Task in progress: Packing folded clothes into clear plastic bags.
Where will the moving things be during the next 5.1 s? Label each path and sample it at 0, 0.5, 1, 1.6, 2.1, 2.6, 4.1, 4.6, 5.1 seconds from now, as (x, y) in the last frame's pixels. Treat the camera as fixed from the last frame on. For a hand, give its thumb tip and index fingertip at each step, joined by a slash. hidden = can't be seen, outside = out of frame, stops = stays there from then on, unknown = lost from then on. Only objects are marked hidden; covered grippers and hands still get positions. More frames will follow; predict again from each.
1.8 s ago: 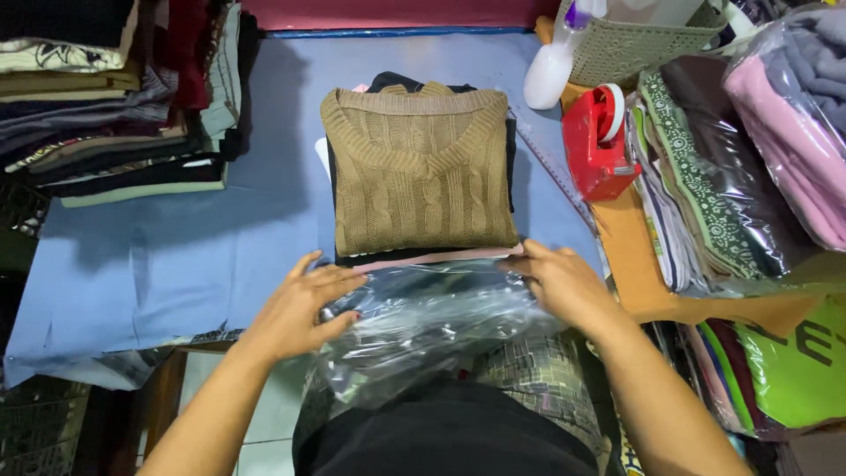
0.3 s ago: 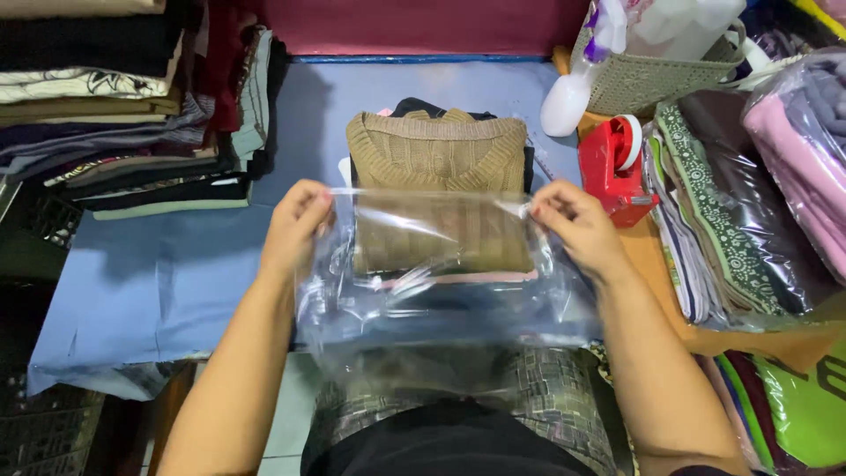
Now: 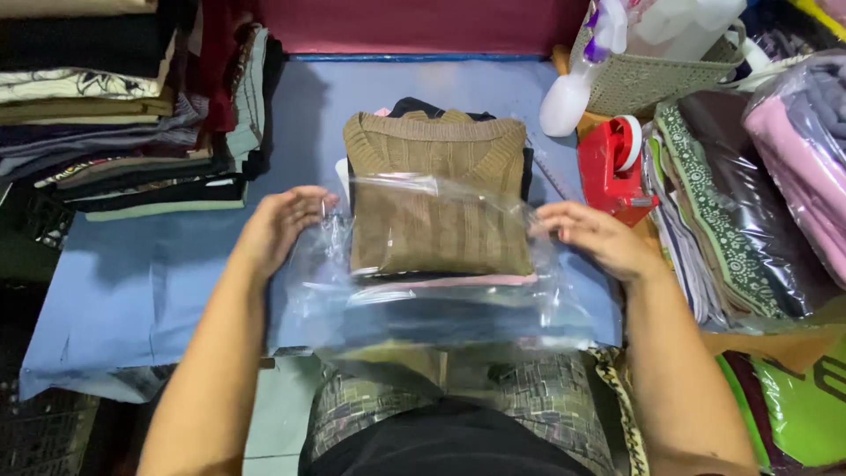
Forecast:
clear plastic bag: (436, 284) (431, 293) (430, 292) (432, 279) (430, 263) (429, 266) (438, 247) (439, 252) (443, 241)
folded clothes stack with brown knit sweater: (438, 197) (438, 197) (438, 197) (438, 197) (438, 197) (438, 197) (438, 197) (440, 186) (439, 180)
left hand: (300, 194)/(320, 195) (339, 258)/(346, 243) (342, 236)/(342, 229) (344, 186)/(346, 157) (321, 159)/(328, 153) (339, 180)/(352, 181) (367, 100)/(374, 106) (359, 203)/(360, 164) (364, 178)/(371, 163)
right hand: (559, 235)/(538, 216) (545, 279)/(534, 263) (522, 216)/(519, 211) (528, 197)/(527, 192) (547, 173)/(535, 164) (512, 206)/(504, 187) (508, 113)/(510, 124) (524, 193)/(510, 180) (498, 172)/(497, 152)

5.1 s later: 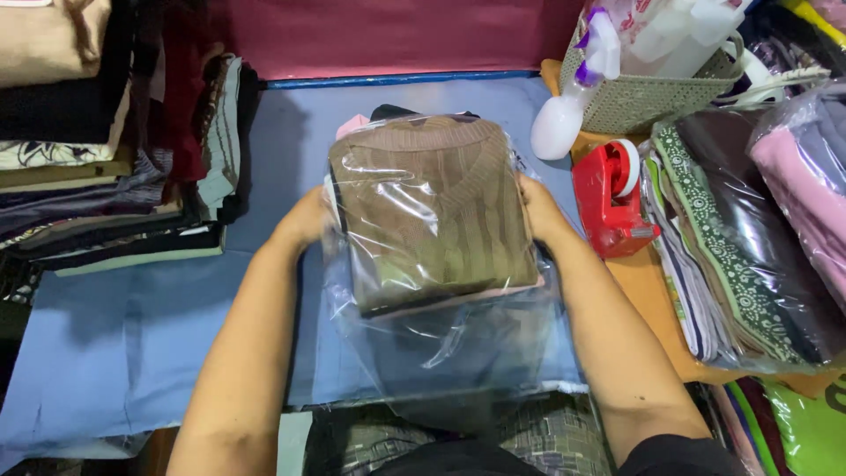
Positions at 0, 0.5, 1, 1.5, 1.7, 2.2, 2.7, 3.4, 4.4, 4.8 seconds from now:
clear plastic bag: (439, 271) (444, 281) (443, 288) (442, 286) (452, 297) (448, 296) (433, 278) (435, 279) (450, 269) (446, 271)
left hand: (351, 214)/(358, 196) (389, 317)/(424, 302) (388, 378)/(406, 364) (320, 419)/(327, 416) (313, 446)/(329, 437) (271, 245)/(294, 247) (316, 167)/(347, 172) (341, 174)/(368, 182) (351, 132)/(373, 126) (360, 135)/(376, 147)
right hand: (494, 203)/(492, 182) (528, 329)/(541, 305) (512, 426)/(514, 420) (539, 332)/(556, 285) (593, 308)/(596, 267) (578, 226)/(562, 233) (514, 167)/(478, 189) (502, 213)/(485, 191) (542, 176)/(539, 146) (507, 148)/(509, 146)

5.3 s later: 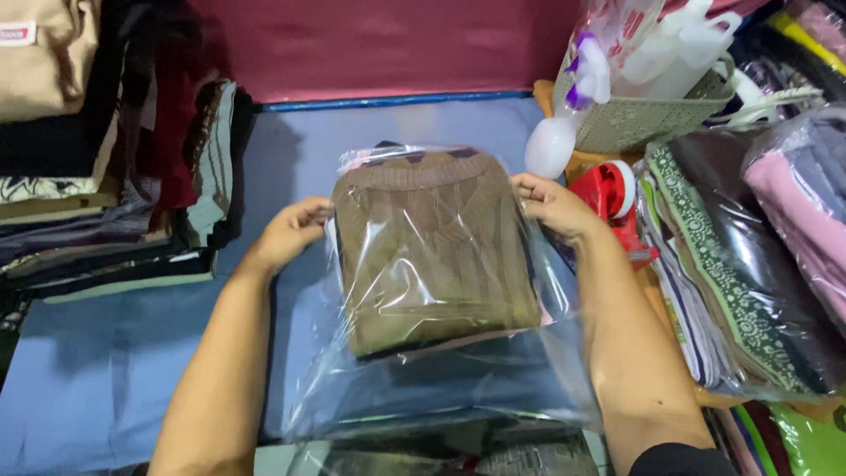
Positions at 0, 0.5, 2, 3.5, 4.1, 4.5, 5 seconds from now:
clear plastic bag: (439, 294) (449, 285) (439, 291) (445, 283) (432, 267) (437, 276) (432, 277)
folded clothes stack with brown knit sweater: (434, 254) (446, 244) (441, 275) (440, 254) (430, 239) (436, 241) (436, 247)
left hand: (328, 232)/(341, 208) (369, 203)/(375, 185) (421, 171)/(428, 175) (345, 164)/(365, 160) (321, 187)/(376, 184) (357, 219)/(356, 180) (373, 193)/(386, 189)
right hand: (516, 203)/(504, 185) (514, 185)/(493, 190) (488, 184)/(479, 176) (500, 156)/(480, 163) (502, 185)/(479, 204) (498, 210)/(491, 187) (494, 151)/(472, 156)

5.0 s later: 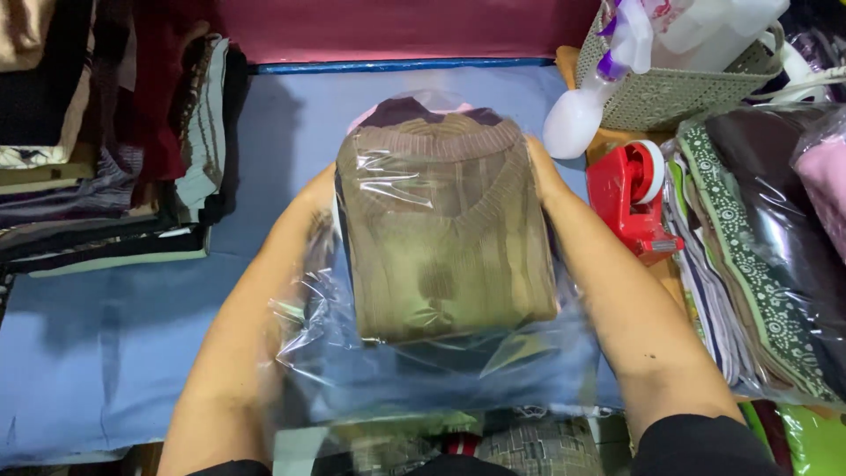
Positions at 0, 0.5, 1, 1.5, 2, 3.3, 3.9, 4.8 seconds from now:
clear plastic bag: (439, 258) (444, 269) (443, 242) (440, 249) (445, 253) (429, 237) (427, 191) (438, 198)
folded clothes stack with brown knit sweater: (446, 227) (445, 249) (445, 213) (441, 224) (447, 221) (439, 199) (430, 192) (442, 203)
left hand: (380, 167)/(394, 164) (374, 150)/(380, 131) (332, 160)/(359, 165) (316, 150)/(348, 168) (303, 285)/(344, 282) (343, 358)/(352, 346) (279, 189)/(327, 181) (388, 265)/(366, 212)
right hand: (510, 126)/(486, 131) (504, 132)/(486, 137) (526, 143)/(510, 173) (527, 116)/(516, 134) (514, 137)/(498, 137) (495, 92)/(489, 89) (540, 215)/(536, 223) (534, 230)/(532, 223)

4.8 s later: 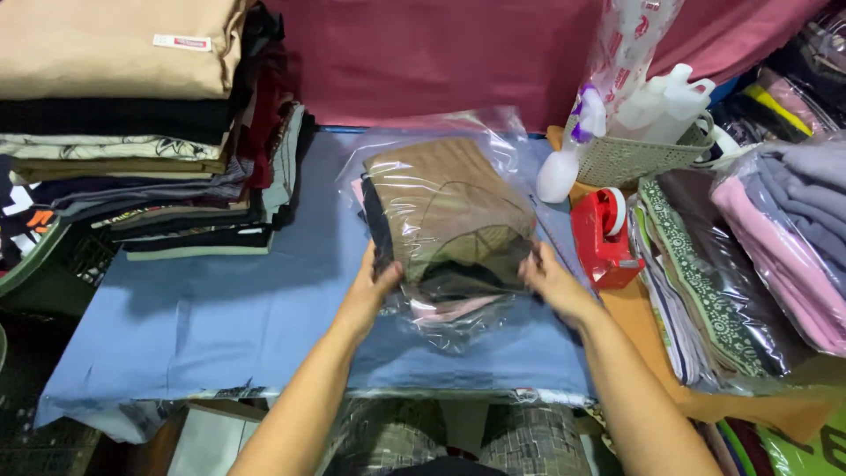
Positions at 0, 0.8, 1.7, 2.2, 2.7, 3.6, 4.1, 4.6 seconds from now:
clear plastic bag: (443, 222) (436, 211) (448, 208) (448, 215) (431, 217) (431, 220) (431, 218) (429, 234)
folded clothes stack with brown knit sweater: (447, 222) (443, 218) (443, 218) (443, 218) (443, 218) (443, 218) (432, 221) (428, 209)
left hand: (402, 268)/(383, 230) (396, 304)/(366, 290) (400, 328)/(399, 329) (409, 315)/(405, 304) (388, 312)/(391, 309) (399, 329)/(401, 327) (415, 326)/(419, 332) (461, 361)/(464, 367)
right hand: (523, 251)/(522, 249) (442, 342)/(418, 319) (528, 328)/(533, 322) (469, 326)/(464, 297) (437, 346)/(413, 329) (436, 348)/(409, 321) (404, 306)/(381, 279) (421, 290)/(380, 263)

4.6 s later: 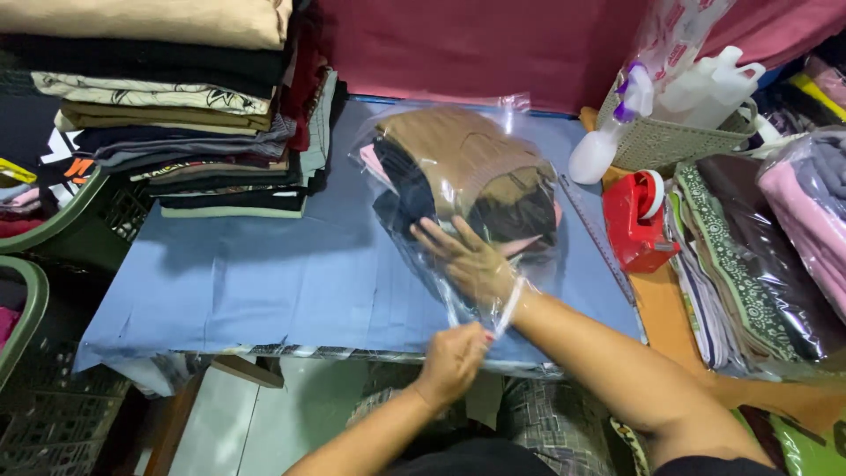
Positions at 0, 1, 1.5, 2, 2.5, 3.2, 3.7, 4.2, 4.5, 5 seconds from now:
clear plastic bag: (463, 212) (468, 211) (465, 184) (462, 206) (459, 230) (462, 220) (455, 249) (455, 264) (451, 282) (453, 276)
folded clothes stack with brown knit sweater: (463, 188) (466, 168) (473, 163) (469, 172) (460, 185) (466, 178) (464, 197) (463, 207) (463, 212) (467, 234)
left hand: (484, 335)/(485, 343) (467, 323)/(454, 331) (415, 209)/(392, 167) (414, 265)/(451, 200) (398, 299)/(428, 230) (420, 223)/(386, 199) (370, 321)/(357, 265) (398, 192)/(387, 200) (435, 261)/(397, 228) (352, 158)/(366, 179)
right hand: (446, 268)/(410, 239) (437, 246)/(416, 218) (525, 312)/(502, 292) (515, 271)/(517, 260) (544, 352)/(524, 330) (519, 223)/(517, 226) (538, 368)/(531, 323) (530, 206)/(526, 230) (485, 267)/(526, 232) (568, 183)/(553, 194)

